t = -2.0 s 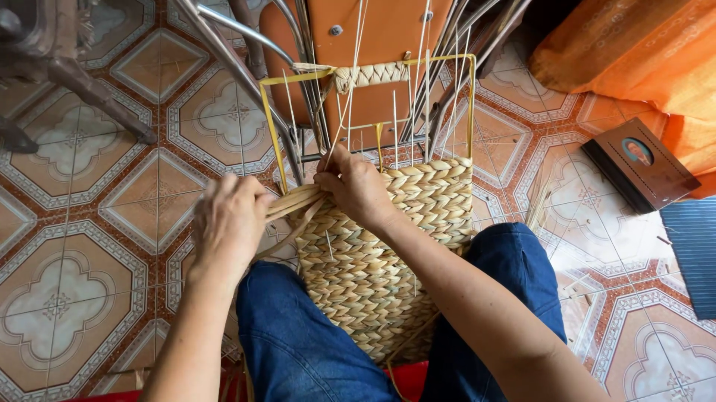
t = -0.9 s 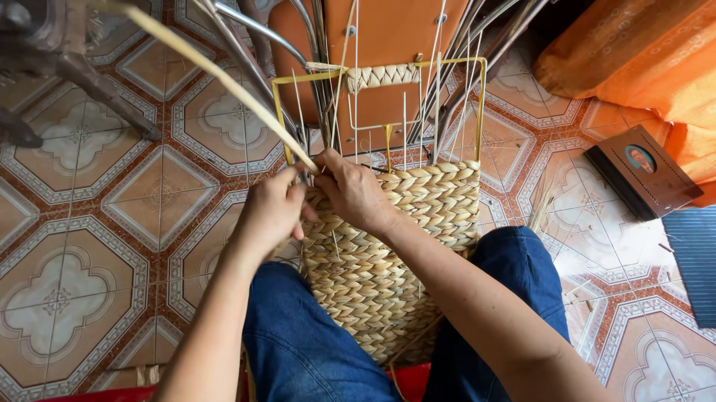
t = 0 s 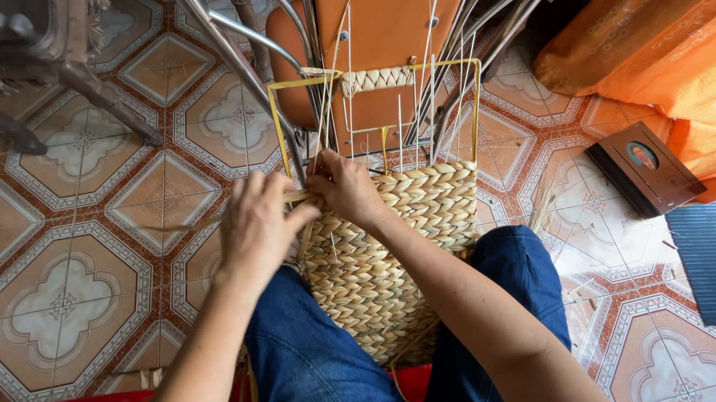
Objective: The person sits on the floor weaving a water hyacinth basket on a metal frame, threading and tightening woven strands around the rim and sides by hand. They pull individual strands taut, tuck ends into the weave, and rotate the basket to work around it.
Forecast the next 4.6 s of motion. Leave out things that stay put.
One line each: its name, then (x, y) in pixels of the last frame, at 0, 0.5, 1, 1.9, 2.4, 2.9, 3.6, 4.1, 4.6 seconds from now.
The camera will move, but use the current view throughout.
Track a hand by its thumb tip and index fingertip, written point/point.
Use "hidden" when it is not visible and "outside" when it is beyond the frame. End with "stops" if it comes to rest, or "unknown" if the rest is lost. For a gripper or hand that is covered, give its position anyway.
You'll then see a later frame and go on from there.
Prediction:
woven water hyacinth basket on yellow metal frame: (387, 226) (387, 223) (385, 221) (387, 223) (371, 218) (360, 217) (368, 224) (369, 223) (377, 223)
water hyacinth weaving strands: (293, 198) (292, 198) (276, 156) (275, 160) (257, 182) (204, 194) (224, 189) (224, 192) (267, 189)
left hand: (304, 206)/(281, 188) (280, 205)/(276, 200) (297, 210)/(284, 211) (283, 177)/(292, 167) (259, 179)/(269, 188) (159, 199)/(178, 190) (295, 232)/(289, 241) (271, 200)/(272, 196) (287, 187)/(285, 184)
right hand: (310, 178)/(316, 173) (313, 178)/(310, 168) (300, 179)/(301, 166) (299, 180)/(305, 179) (333, 177)/(322, 164) (298, 164)/(288, 154) (264, 185)/(258, 178) (248, 176)/(254, 164) (283, 170)/(274, 154)

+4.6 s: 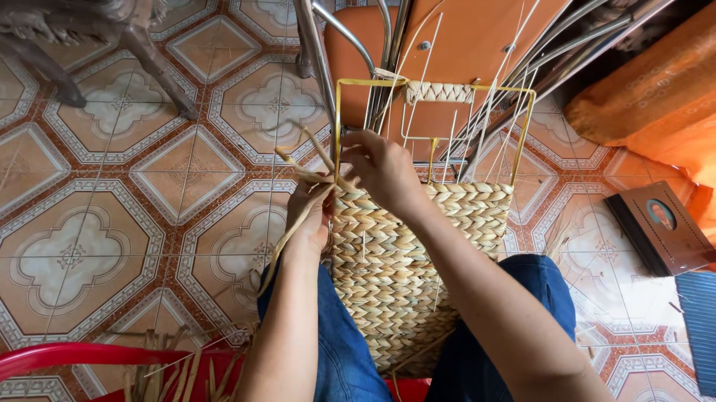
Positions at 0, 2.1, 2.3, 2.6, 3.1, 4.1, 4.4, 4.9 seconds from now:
water hyacinth weaving strands: (315, 179) (327, 179) (330, 174) (336, 173) (346, 184) (357, 194) (383, 177) (349, 168)
left hand: (330, 181)/(328, 178) (339, 174)/(344, 172) (340, 170)/(341, 167) (339, 172)/(343, 168) (327, 173)/(340, 177) (351, 191)/(354, 188) (345, 185)/(344, 180) (341, 176)/(347, 171)

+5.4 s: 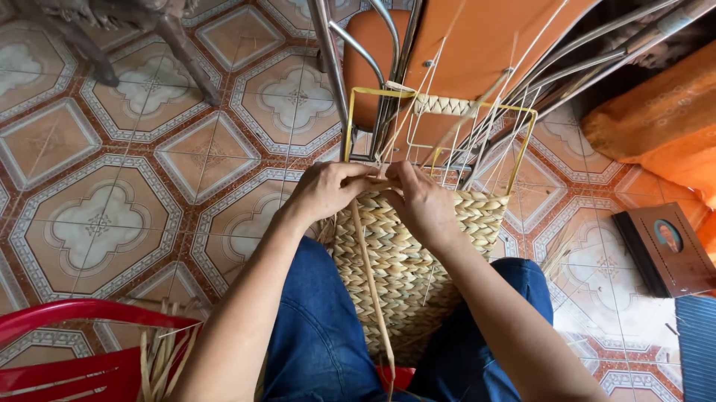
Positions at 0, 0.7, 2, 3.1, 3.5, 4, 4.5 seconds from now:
water hyacinth weaving strands: (375, 184) (391, 191) (376, 211) (390, 194) (410, 168) (409, 184) (405, 212)
left hand: (363, 178)/(373, 173) (350, 184)/(357, 160) (371, 178)/(372, 183) (377, 176)/(384, 179) (381, 180)/(376, 181) (386, 182)/(389, 182) (396, 179)/(395, 179)
right hand: (385, 185)/(397, 177) (469, 225)/(470, 217) (385, 192)/(386, 187) (417, 201)/(416, 193) (411, 192)/(412, 179) (420, 191)/(410, 190) (417, 199)/(430, 199)

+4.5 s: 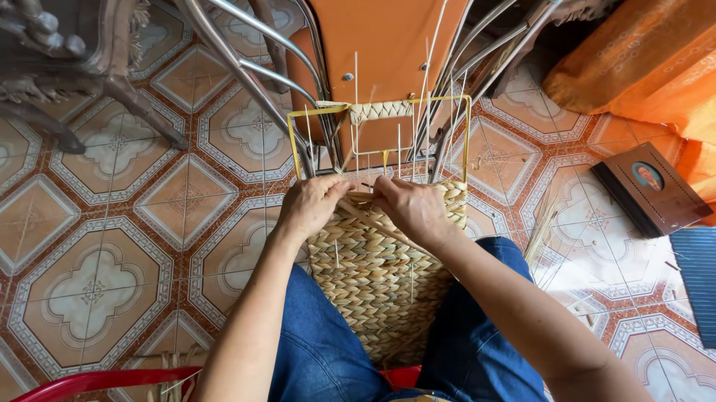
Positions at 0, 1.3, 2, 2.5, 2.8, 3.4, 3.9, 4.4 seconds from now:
water hyacinth weaving strands: (364, 212) (357, 210) (364, 197) (367, 199) (384, 188) (381, 176) (378, 189) (397, 189)
left hand: (346, 184)/(348, 183) (347, 186)/(351, 185) (332, 178)/(331, 179) (357, 184)/(367, 183) (369, 184)/(362, 186) (361, 193)/(360, 191) (366, 190)/(371, 184) (366, 194)/(373, 190)
right hand: (372, 197)/(385, 194) (366, 188)/(364, 185) (373, 210)/(393, 182) (377, 196)/(387, 193) (390, 167)/(391, 160) (365, 191)/(377, 182) (376, 188)/(375, 172) (399, 192)/(401, 177)

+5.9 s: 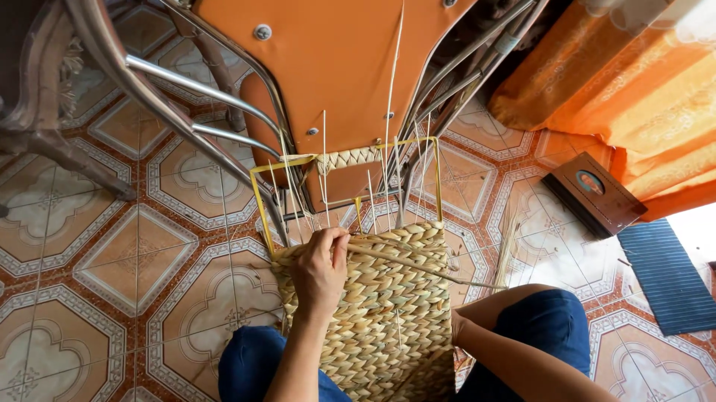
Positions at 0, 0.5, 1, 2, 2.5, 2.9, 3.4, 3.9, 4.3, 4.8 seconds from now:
water hyacinth weaving strands: (386, 254) (386, 255) (379, 252) (375, 259) (365, 270) (367, 268) (372, 260) (386, 278) (392, 264) (395, 279)
left hand: (345, 234)/(341, 235) (346, 235)/(341, 235) (341, 231)/(335, 231) (335, 235)/(331, 235) (268, 284)/(242, 268) (380, 316)/(358, 291) (356, 307)/(341, 290) (333, 257)/(322, 247) (345, 230)/(338, 233) (316, 242)/(316, 262)
right hand: (432, 285)/(412, 292) (447, 290)/(432, 291) (468, 291)/(457, 289) (481, 207)/(470, 203) (387, 264)/(379, 251) (394, 258)/(394, 252) (406, 257)/(407, 245) (432, 244)/(446, 230) (445, 252)/(427, 255) (458, 253)/(449, 268)

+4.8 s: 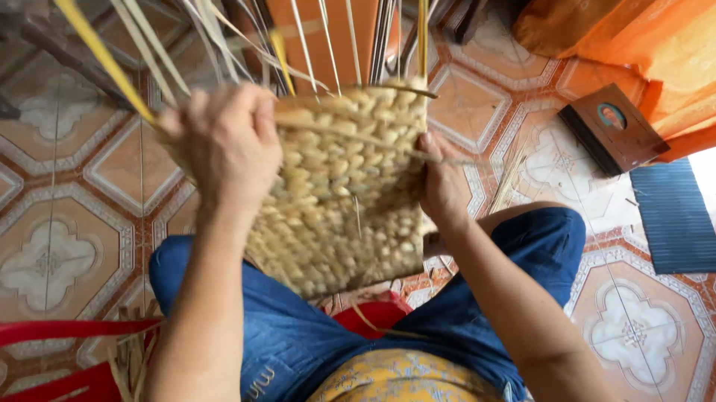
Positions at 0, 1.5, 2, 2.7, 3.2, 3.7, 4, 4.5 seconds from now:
woven water hyacinth basket on yellow metal frame: (313, 140) (287, 112) (296, 121) (308, 138) (309, 154) (319, 130) (302, 152) (335, 140)
water hyacinth weaving strands: (341, 132) (313, 109) (327, 104) (325, 112) (322, 135) (305, 114) (324, 118) (362, 122)
left hand: (263, 91)/(263, 114) (223, 76)/(226, 88) (251, 64)/(246, 77) (274, 84)/(270, 91) (295, 129)/(253, 103) (239, 94)/(206, 63) (259, 88)/(245, 66) (295, 87)/(291, 80)
right hand: (429, 139)/(418, 157) (410, 98)/(387, 97) (421, 110)/(405, 111) (417, 134)/(404, 133) (410, 142)/(401, 134) (414, 136)/(410, 133) (408, 151)/(402, 132) (366, 176)/(369, 146)

